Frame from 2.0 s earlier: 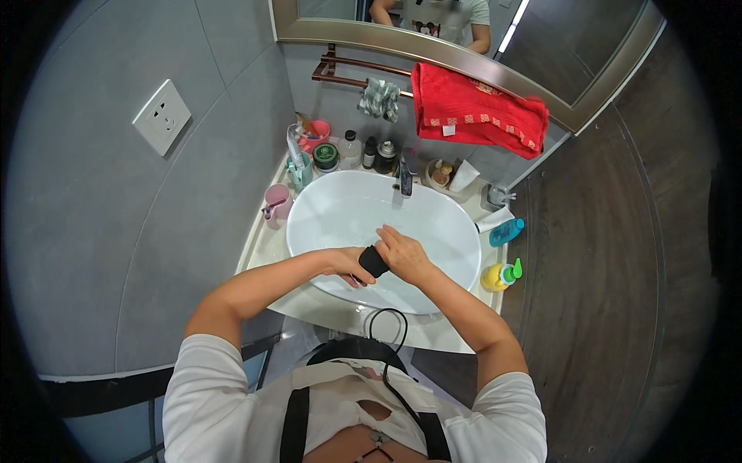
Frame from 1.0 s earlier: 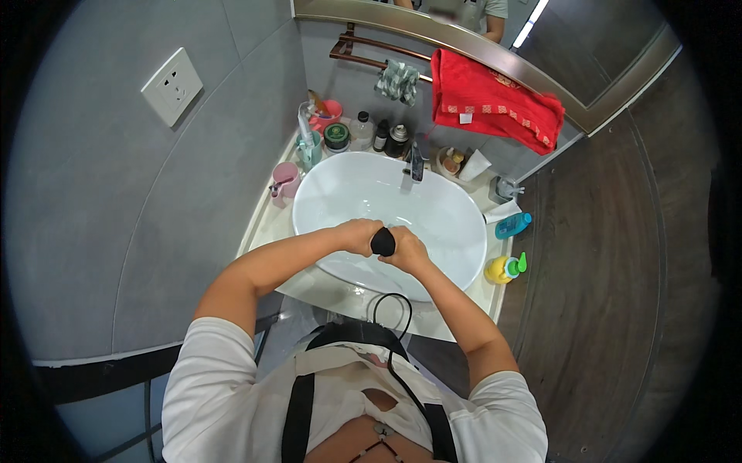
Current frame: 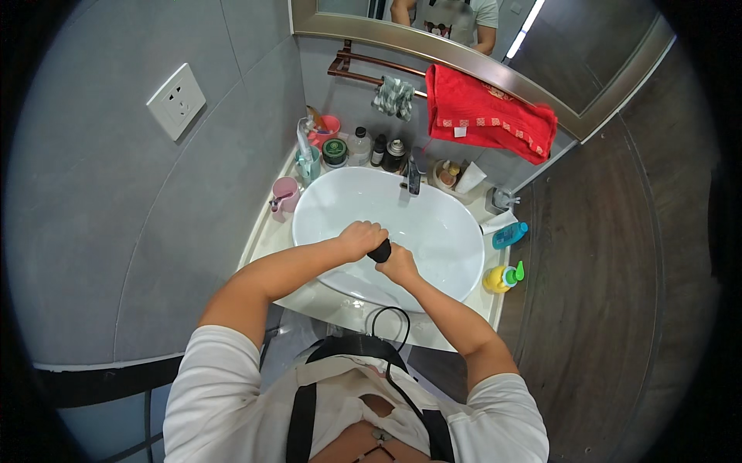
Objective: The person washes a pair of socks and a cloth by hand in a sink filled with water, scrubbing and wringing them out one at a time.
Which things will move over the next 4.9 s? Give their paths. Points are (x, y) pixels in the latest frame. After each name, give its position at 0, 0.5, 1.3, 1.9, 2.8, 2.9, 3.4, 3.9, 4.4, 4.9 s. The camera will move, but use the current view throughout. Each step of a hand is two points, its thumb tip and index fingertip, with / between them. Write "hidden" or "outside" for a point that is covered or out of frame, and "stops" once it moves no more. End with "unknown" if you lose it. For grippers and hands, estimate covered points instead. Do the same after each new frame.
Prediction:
black socks: (380, 251) (386, 242) (380, 246) (377, 258) (375, 242) (375, 243) (376, 247) (378, 250) (390, 231) (415, 243)
left hand: (369, 243)/(376, 236) (374, 236)/(380, 229) (375, 234)/(378, 228) (374, 244)/(379, 239) (374, 231)/(383, 225) (375, 230)/(383, 225) (377, 235)/(383, 229) (377, 235)/(386, 230) (379, 220)/(390, 209) (393, 111)/(374, 97)
right hand: (379, 265)/(386, 254) (389, 258)/(397, 245) (375, 270)/(381, 262) (378, 278)/(379, 275) (369, 267)/(373, 261) (370, 267)/(373, 261) (373, 271)/(376, 266) (373, 272)/(377, 268) (390, 252)/(393, 240) (408, 267)/(416, 255)

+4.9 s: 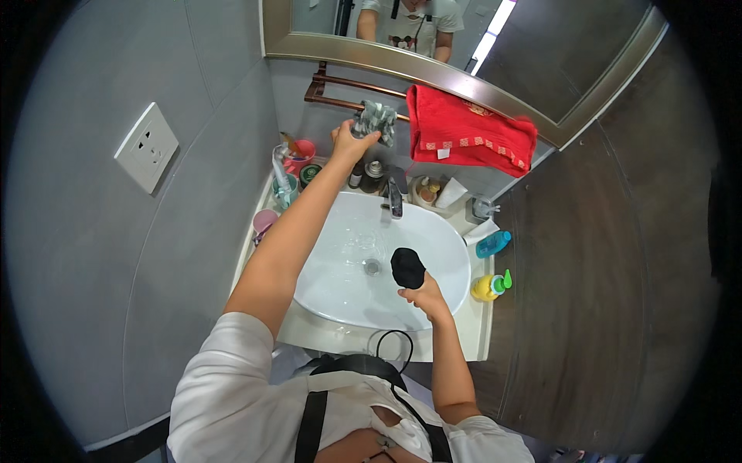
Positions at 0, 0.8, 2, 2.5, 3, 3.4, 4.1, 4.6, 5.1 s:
black socks: (407, 269) (427, 236) (410, 247) (479, 401) outside outside outside hidden hidden
gray-green checkered cloth: (376, 122) (368, 238) (369, 272) (369, 376) outside outside outside outside hidden
left hand: (376, 137)/(354, 122) (368, 236)/(375, 204) (343, 218)/(355, 234) (348, 319)/(353, 306) outside/(465, 462) outside outside outside unknown
right hand: (402, 293)/(409, 279) (419, 244)/(406, 236) (390, 264)/(402, 252) (455, 416)/(477, 399) outside outside outside unknown

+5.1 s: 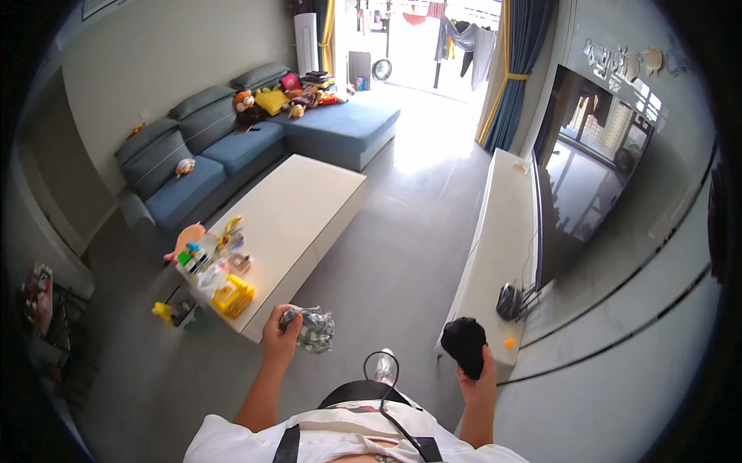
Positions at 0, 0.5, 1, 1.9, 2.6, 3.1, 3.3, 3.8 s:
black socks: (464, 345) (443, 189) (468, 153) (441, 93) (443, 87) (406, 57) (402, 59) (382, 60)
gray-green checkered cloth: (313, 329) (346, 210) (386, 138) (393, 91) (401, 77) (394, 71) (401, 66) (385, 62)
left hand: (299, 315)/(296, 312) (339, 200)/(335, 200) (387, 135)/(384, 135) (392, 89)/(391, 89) (395, 72)/(395, 74) (392, 68)/(388, 66) (397, 64)/(394, 60) (380, 58)/(378, 57)
right hand: (487, 345)/(475, 341) (457, 186)/(455, 185) (474, 155)/(476, 154) (451, 90)/(454, 88) (442, 83)/(443, 83) (414, 58)/(414, 56) (411, 57)/(410, 55) (423, 61)/(422, 61)

